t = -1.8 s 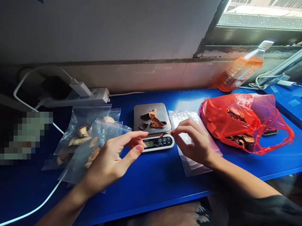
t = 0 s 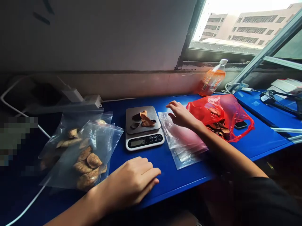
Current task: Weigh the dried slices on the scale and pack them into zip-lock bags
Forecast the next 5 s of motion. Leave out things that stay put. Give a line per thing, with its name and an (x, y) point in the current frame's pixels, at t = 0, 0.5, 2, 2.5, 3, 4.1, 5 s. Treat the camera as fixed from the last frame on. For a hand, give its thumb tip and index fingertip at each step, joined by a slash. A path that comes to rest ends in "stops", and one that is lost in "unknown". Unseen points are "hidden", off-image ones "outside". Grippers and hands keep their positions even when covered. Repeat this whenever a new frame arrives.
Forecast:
empty clear zip-lock bag: (184, 139) (185, 144) (136, 189) (139, 185) (136, 186) (142, 173) (142, 167)
left hand: (155, 179)/(158, 179) (152, 174)/(155, 174) (147, 151)/(149, 146) (149, 153)/(151, 150) (147, 155)/(149, 155) (144, 159)/(148, 162) (148, 175)/(157, 146)
right hand: (171, 115)/(166, 112) (175, 118)/(169, 115) (152, 149)/(156, 144) (154, 149)/(159, 133) (151, 155)/(153, 137) (151, 156)/(150, 155) (148, 164)/(145, 146)

